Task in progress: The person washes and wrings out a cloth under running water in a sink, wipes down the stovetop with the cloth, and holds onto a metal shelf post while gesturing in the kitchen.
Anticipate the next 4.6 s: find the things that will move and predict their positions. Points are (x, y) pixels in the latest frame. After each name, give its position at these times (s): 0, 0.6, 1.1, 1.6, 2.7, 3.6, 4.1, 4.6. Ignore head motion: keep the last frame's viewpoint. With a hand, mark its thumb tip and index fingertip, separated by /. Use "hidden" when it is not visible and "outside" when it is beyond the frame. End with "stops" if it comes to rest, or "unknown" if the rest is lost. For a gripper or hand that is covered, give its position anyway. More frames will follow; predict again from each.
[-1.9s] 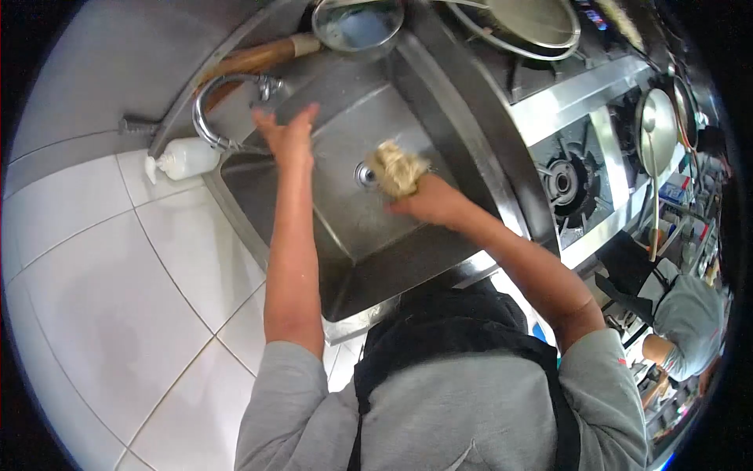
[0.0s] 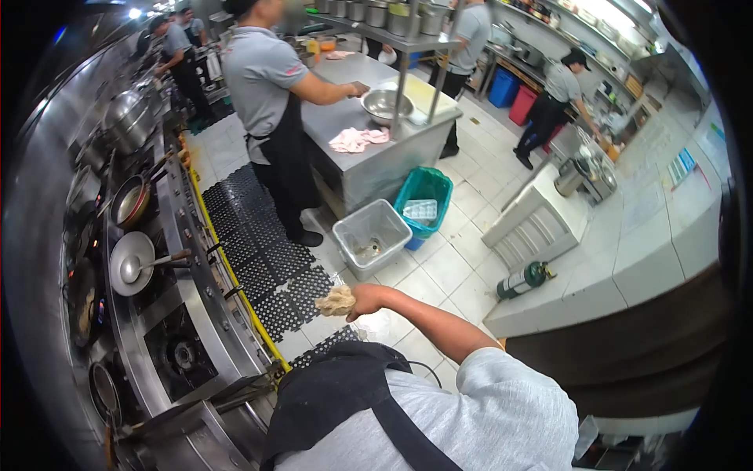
beige cloth: hidden hidden (425, 341) (329, 313) (173, 300) (149, 371) (199, 389) (170, 298)

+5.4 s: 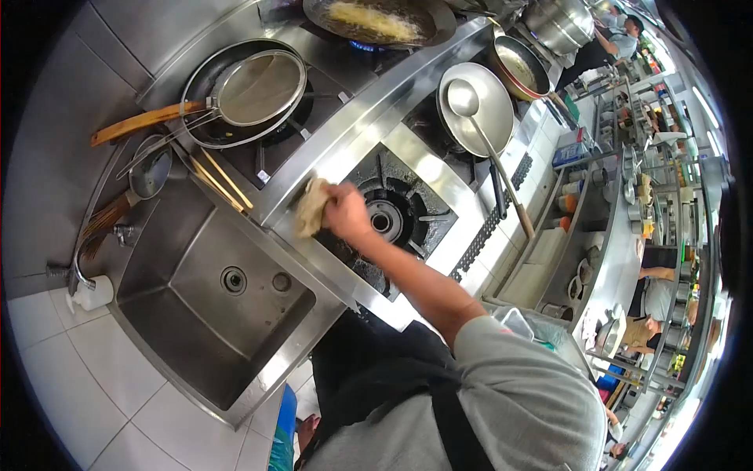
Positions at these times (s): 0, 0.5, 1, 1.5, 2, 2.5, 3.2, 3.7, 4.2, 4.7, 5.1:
beige cloth: (312, 206) (411, 96) (391, 116) (448, 240) (460, 237) (465, 214) stops
left hand: (314, 418)/(313, 411) (307, 420)/(306, 416) (301, 410)/(300, 406) (293, 400)/(292, 394) (296, 398)/(293, 392) (345, 391)/(342, 389) (481, 299)/(472, 292) (498, 256)/(489, 257) (488, 249)/(478, 250) (448, 340)/(447, 346) (480, 295)/(475, 296)
right hand: (333, 194)/(326, 182) (407, 104)/(422, 89) (390, 131)/(394, 130) (445, 260)/(447, 257) (483, 244)/(487, 232) (486, 319)/(489, 304) (533, 311)/(527, 308) (522, 201)/(507, 212) (539, 180)/(530, 191) (608, 262)/(601, 254) (614, 261)/(609, 254)

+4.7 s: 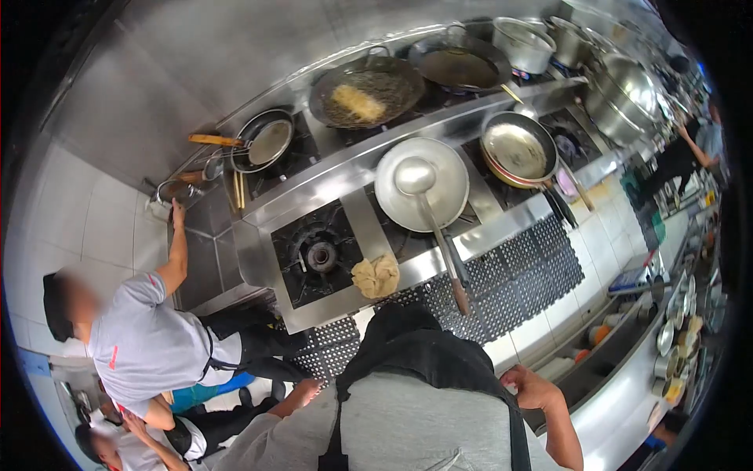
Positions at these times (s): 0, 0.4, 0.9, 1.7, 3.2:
left hand: (329, 373)/(328, 379) (358, 349)/(359, 349) (361, 363)/(359, 364) (261, 208)/(270, 203) (203, 176)/(205, 175)
right hand: (502, 401)/(499, 387) (514, 405)/(507, 391) (502, 405)/(500, 397) (508, 334)/(509, 327) (346, 179)/(349, 179)

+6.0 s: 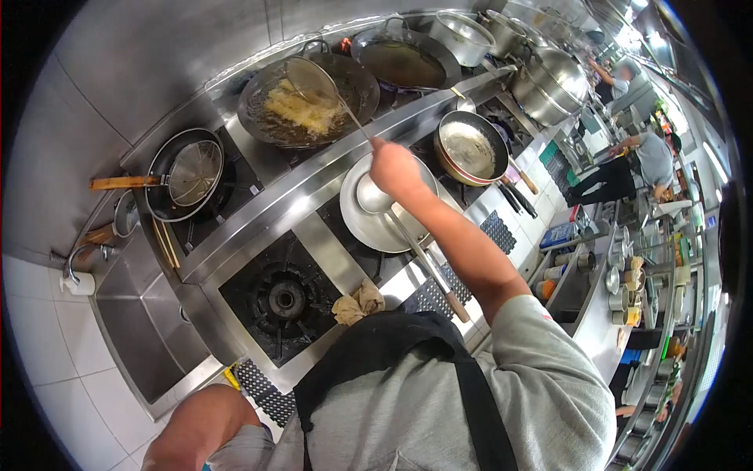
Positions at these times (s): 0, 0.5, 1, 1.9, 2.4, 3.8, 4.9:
mesh skimmer with wire handle: hidden (336, 63) (203, 165) (203, 165) hidden hidden hidden

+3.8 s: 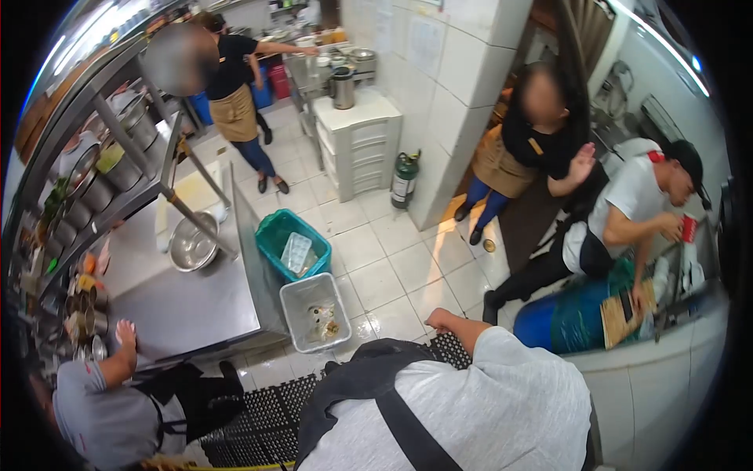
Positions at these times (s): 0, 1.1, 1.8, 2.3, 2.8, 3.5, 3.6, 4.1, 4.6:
left hand: (311, 419)/(315, 419) (348, 431)/(345, 433) (355, 428)/(358, 431) (103, 259)/(102, 254) (91, 231)/(90, 232) (93, 229)/(93, 231) (93, 230)/(90, 230) (91, 224)/(90, 227) (92, 219)/(93, 222)
right hand: (423, 321)/(431, 329) (155, 163)/(158, 136) (120, 167)/(134, 159) (126, 167)/(137, 154) stops

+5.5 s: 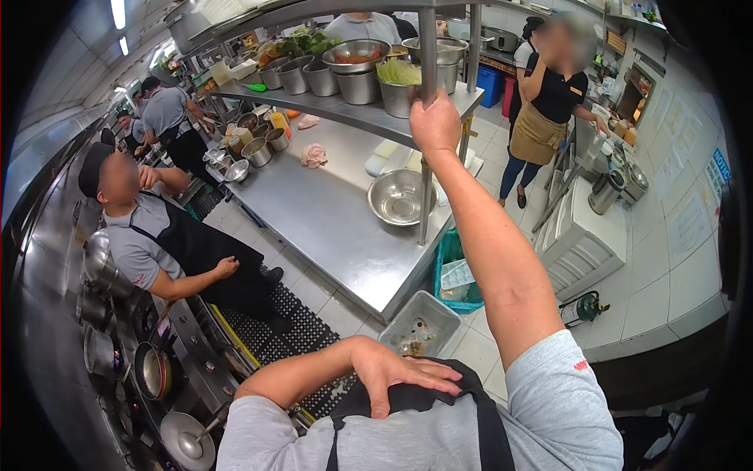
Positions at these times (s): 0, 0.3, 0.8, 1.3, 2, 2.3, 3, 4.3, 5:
left hand: (363, 420)/(455, 388) (383, 421)/(476, 387) (444, 411)/(471, 394) (333, 418)/(322, 415) (368, 394)/(363, 395) (377, 422)/(434, 365) (404, 444)/(473, 371) (337, 289)/(468, 370) (364, 289)/(492, 368)

